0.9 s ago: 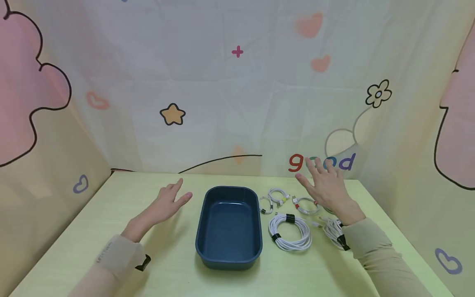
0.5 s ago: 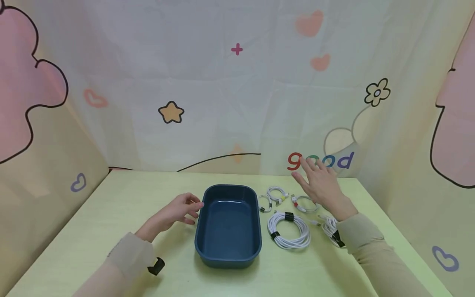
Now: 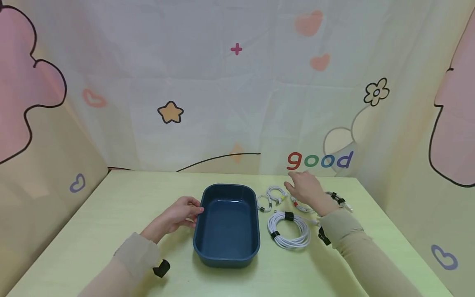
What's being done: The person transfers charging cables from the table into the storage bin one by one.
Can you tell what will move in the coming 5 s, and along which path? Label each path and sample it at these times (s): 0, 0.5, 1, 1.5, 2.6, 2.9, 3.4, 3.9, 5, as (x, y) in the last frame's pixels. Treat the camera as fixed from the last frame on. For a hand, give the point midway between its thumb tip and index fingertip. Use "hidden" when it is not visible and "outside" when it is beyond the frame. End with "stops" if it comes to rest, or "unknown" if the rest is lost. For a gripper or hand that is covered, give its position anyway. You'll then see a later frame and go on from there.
small white cable with dark green tie: (264, 204) (264, 204) (264, 204) (264, 200) (265, 186) (256, 185) (240, 188) (227, 194) (216, 210)
right hand: (286, 177) (276, 193) (272, 201) (270, 196) (270, 182) (261, 183) (246, 185) (235, 190) (244, 177)

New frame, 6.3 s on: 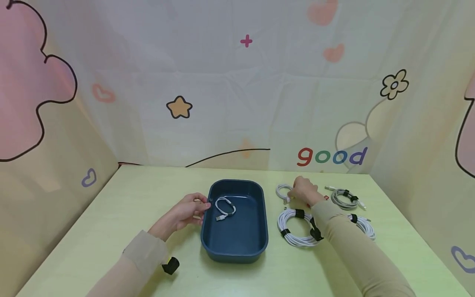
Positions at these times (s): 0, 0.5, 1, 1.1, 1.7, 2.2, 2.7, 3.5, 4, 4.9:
small white cable with yellow tie: (284, 192) (285, 192) (289, 190) (289, 189) (283, 184) (270, 180) (254, 183) (243, 191) (243, 203) (243, 203)
right hand: (291, 191) (292, 186) (292, 182) (292, 182) (287, 178) (275, 174) (261, 177) (250, 183) (263, 175) (291, 209)

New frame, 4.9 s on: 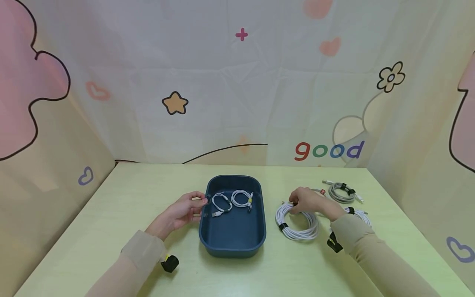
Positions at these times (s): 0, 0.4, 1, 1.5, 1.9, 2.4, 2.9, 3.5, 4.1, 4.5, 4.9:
large white cable coil with two black straps: (297, 222) (297, 222) (300, 221) (298, 219) (295, 216) (293, 210) (289, 200) (273, 197) (253, 201) (244, 205) (237, 211)
right hand: (289, 204) (292, 206) (297, 202) (297, 199) (296, 196) (294, 191) (293, 184) (277, 181) (259, 183) (250, 186) (243, 191)

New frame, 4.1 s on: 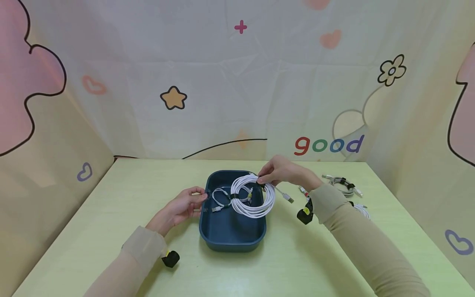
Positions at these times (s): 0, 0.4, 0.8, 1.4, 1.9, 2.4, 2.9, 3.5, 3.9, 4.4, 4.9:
large white cable coil with two black straps: (253, 196) (244, 201) (237, 206) (233, 214) (230, 219) (230, 224) stops
right hand: (258, 179) (250, 181) (243, 186) (239, 192) (236, 197) (237, 196) (276, 169) (312, 176) (315, 181) stops

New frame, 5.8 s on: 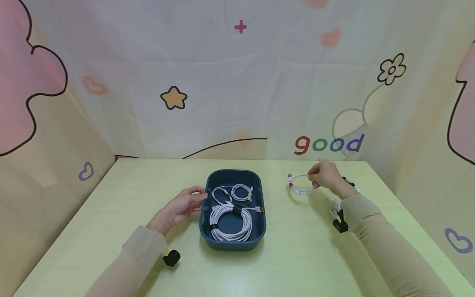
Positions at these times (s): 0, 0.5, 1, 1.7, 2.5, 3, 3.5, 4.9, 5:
small white cable with red ties: (302, 184) (294, 179) (285, 177) (272, 175) (250, 177) (240, 179) (231, 193) stops
thick white cable bundle with one black strap: (337, 210) (337, 210) (337, 210) (337, 210) (337, 210) (337, 210) (337, 210) (337, 210) (348, 211)
right hand: (306, 175) (298, 171) (290, 169) (276, 167) (256, 168) (248, 169) (244, 171) (346, 194) (347, 197)

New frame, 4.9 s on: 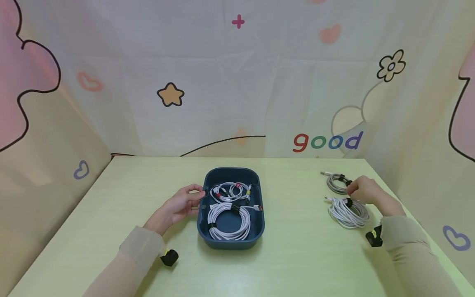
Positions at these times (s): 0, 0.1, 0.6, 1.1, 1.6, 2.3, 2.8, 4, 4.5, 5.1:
thick white cable bundle with one black strap: (349, 213) (349, 212) (349, 212) (347, 206) (340, 204) (330, 199) (323, 196) (305, 185) (294, 181) (279, 178)
right hand: (345, 192) (346, 195) (345, 198) (344, 193) (338, 191) (329, 187) (323, 184) (306, 174) (296, 171) (283, 168)

